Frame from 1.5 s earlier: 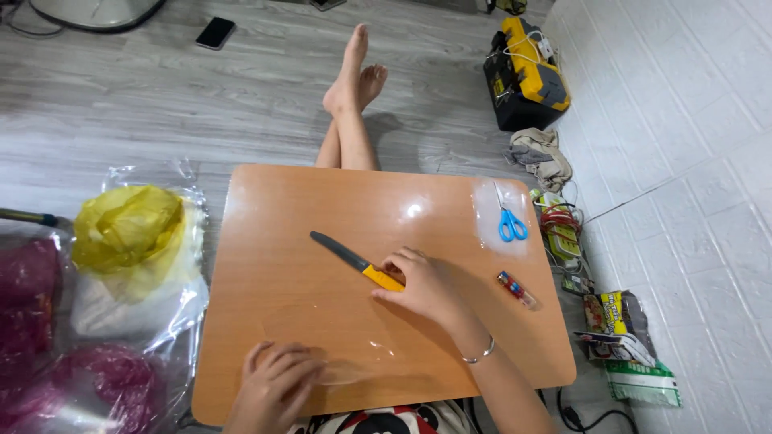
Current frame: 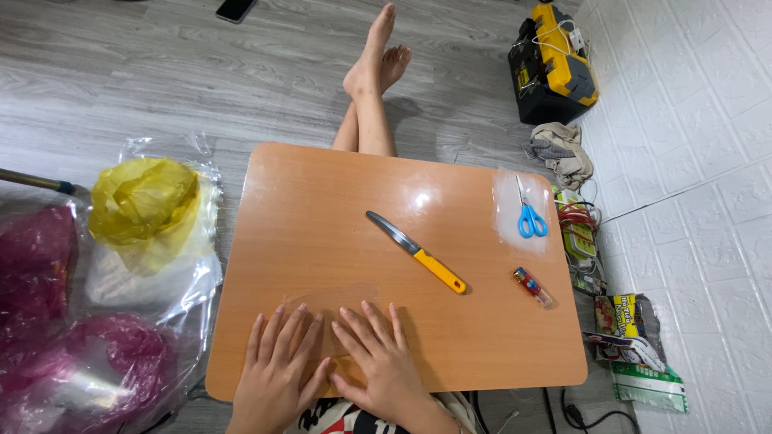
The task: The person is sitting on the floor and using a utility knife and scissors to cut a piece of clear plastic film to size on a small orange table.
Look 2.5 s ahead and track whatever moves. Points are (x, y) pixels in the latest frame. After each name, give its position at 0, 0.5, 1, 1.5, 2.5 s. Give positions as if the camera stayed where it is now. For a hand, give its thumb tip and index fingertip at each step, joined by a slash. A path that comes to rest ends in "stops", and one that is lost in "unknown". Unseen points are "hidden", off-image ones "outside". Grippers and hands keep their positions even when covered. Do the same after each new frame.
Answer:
left hand: (330, 363)/(316, 318) (324, 358)/(315, 316) (317, 354)/(315, 316) (337, 394)/(335, 350) (337, 389)/(334, 347)

